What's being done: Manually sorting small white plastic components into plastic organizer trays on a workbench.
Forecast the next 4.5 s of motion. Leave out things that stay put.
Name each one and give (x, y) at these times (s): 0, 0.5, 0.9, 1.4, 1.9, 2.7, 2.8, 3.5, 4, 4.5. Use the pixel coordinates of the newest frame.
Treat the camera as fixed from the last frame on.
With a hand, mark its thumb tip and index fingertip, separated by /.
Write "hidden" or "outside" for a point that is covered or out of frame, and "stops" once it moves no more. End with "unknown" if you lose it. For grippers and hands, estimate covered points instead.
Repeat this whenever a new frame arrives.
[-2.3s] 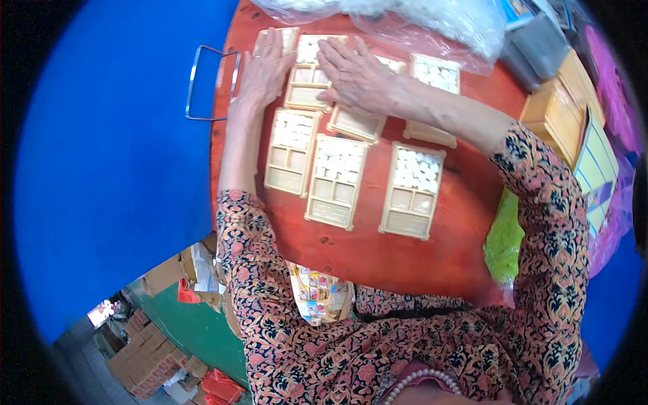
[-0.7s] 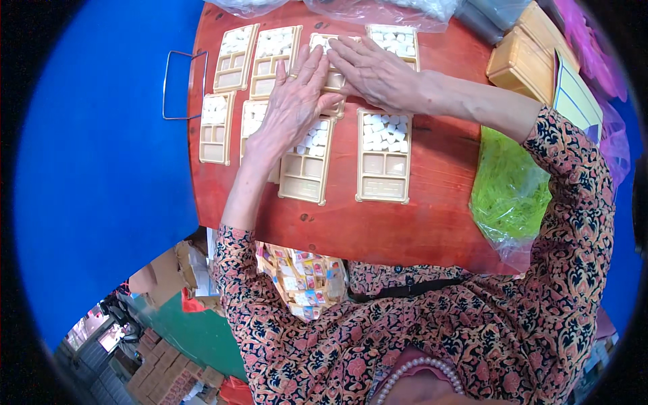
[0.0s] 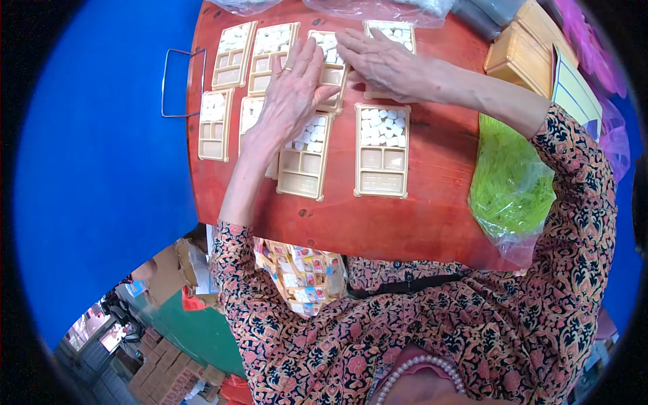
left hand: (334, 88)/(317, 49) (331, 81)/(316, 47) (338, 86)/(324, 54) (342, 88)/(326, 50) (343, 89)/(326, 51) (351, 91)/(334, 48) (354, 96)/(341, 52) (351, 90)/(335, 47) (345, 85)/(328, 44) (326, 93)/(313, 58)
right hand: (361, 82)/(342, 48) (375, 87)/(346, 47) (368, 80)/(335, 38) (356, 75)/(338, 39) (369, 79)/(342, 47) (384, 62)/(352, 30) (403, 56)/(381, 19) (439, 68)/(412, 33) (436, 75)/(403, 39) (425, 75)/(393, 44)

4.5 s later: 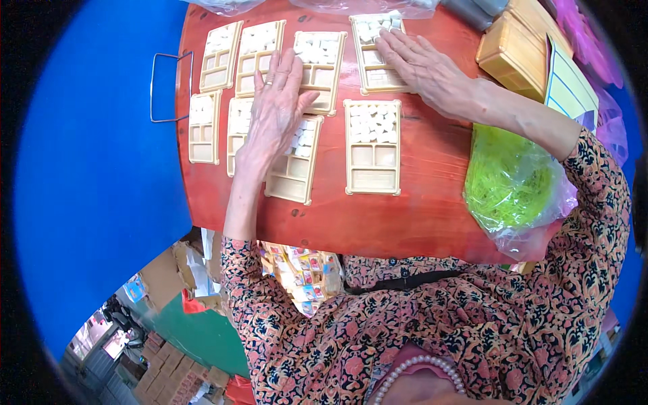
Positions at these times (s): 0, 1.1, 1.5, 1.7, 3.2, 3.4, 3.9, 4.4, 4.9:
beige organizer tray with white pieces: (382, 53) (384, 53) (384, 53) (380, 54) (397, 59) (396, 61) (397, 55) stops
left hand: (313, 93)/(298, 58) (332, 88)/(312, 47) (345, 84)/(323, 41) (351, 85)/(325, 43) (357, 74)/(334, 34) (341, 71)/(317, 33) (319, 85)/(300, 57) (406, 51)/(387, 20) (409, 56)/(389, 11)
right hand: (414, 70)/(380, 39) (413, 70)/(381, 41) (413, 71)/(382, 41) (411, 73)/(379, 43) (423, 85)/(407, 55) (439, 81)/(404, 48) (418, 70)/(413, 28) (424, 44)/(418, 24) (422, 46)/(402, 13)

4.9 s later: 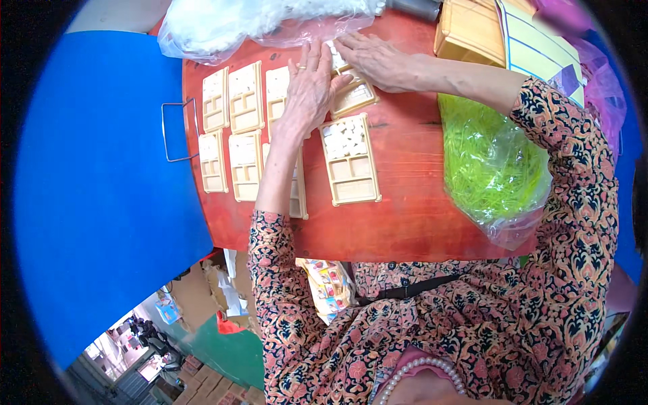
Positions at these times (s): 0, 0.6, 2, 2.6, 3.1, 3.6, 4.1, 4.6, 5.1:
beige organizer tray with white pieces: (344, 78) (339, 80) (339, 78) (337, 81) (339, 80) (333, 83) stops
left hand: (348, 77)/(323, 44) (354, 86)/(335, 52) (350, 100)/(326, 64) (337, 102)/(313, 70) (340, 100)/(314, 69) (338, 109)/(315, 75) (274, 100)/(250, 74) (223, 104)/(207, 95) (225, 99)/(207, 89)
right hand: (358, 65)/(335, 41) (369, 69)/(340, 48) (359, 81)/(336, 59) (354, 80)/(331, 58) (357, 79)/(330, 57) (352, 82)/(323, 63) (358, 79)/(320, 58) (321, 42)/(289, 20) (320, 47)/(291, 29)

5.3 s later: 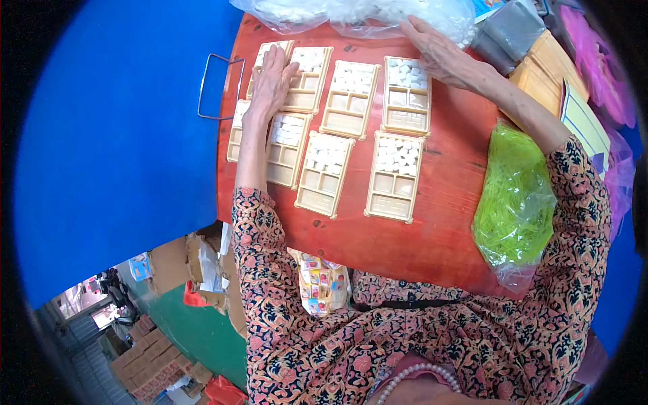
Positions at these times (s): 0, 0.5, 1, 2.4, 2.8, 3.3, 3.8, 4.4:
left hand: (297, 65)/(278, 46) (333, 78)/(316, 50) (332, 80)/(310, 52) unknown
right hand: (421, 53)/(405, 28) (423, 55)/(413, 37) (426, 58)/(419, 44) (416, 65)/(415, 52) (420, 66)/(420, 56) (419, 63)/(416, 54) (423, 64)/(416, 54) (421, 72)/(415, 56)

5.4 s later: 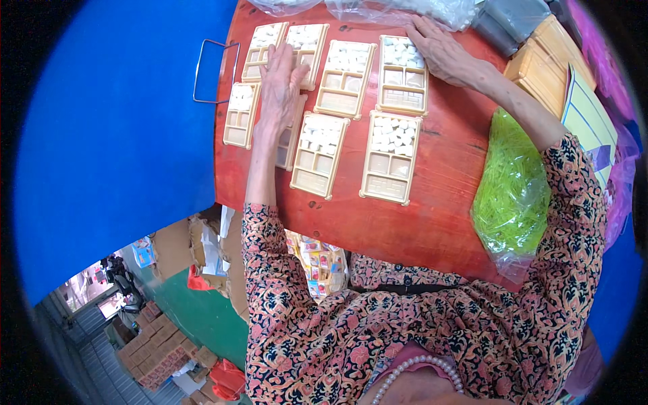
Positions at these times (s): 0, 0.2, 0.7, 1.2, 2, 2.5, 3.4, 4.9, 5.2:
left hand: (309, 67)/(291, 44) (304, 63)/(284, 40) (315, 68)/(298, 42) (306, 63)/(289, 41) (310, 62)/(288, 39) (311, 56)/(290, 31) (396, 211)/(396, 175) (345, 180)/(327, 160) (346, 180)/(326, 160)
right hand: (421, 48)/(410, 27) (423, 48)/(411, 25) (425, 50)/(410, 24) (430, 55)/(410, 24) (427, 53)/(406, 23) (432, 59)/(419, 25) (424, 67)/(414, 35) (445, 252)/(430, 233) (425, 250)/(420, 244)

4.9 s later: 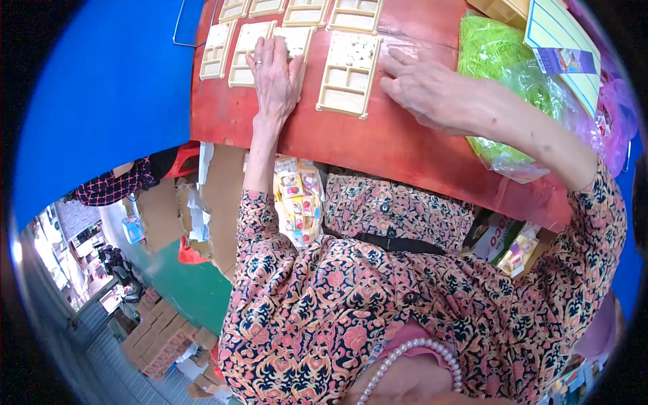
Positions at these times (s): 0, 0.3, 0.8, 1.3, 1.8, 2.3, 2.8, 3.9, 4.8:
clear bag of green plastic pieces: (509, 91) (509, 91) (509, 91) (509, 91) (509, 91) (509, 91) (509, 91) (499, 79) (498, 77)
left hand: (301, 58)/(282, 38) (301, 55)/(280, 35) (295, 52)/(276, 31) (287, 56)/(268, 37) (289, 51)/(274, 30) (288, 52)/(265, 27) (291, 50)/(272, 28) (411, 57)/(419, 21) (484, 105)/(502, 79)
right hand: (414, 101)/(392, 84) (391, 107)/(383, 99) (349, 89)/(336, 75) (290, 49)/(276, 33) (295, 51)/(284, 41) (311, 36)/(283, 13) (310, 54)/(279, 29) (536, 95)/(542, 80) (540, 94)/(539, 91)

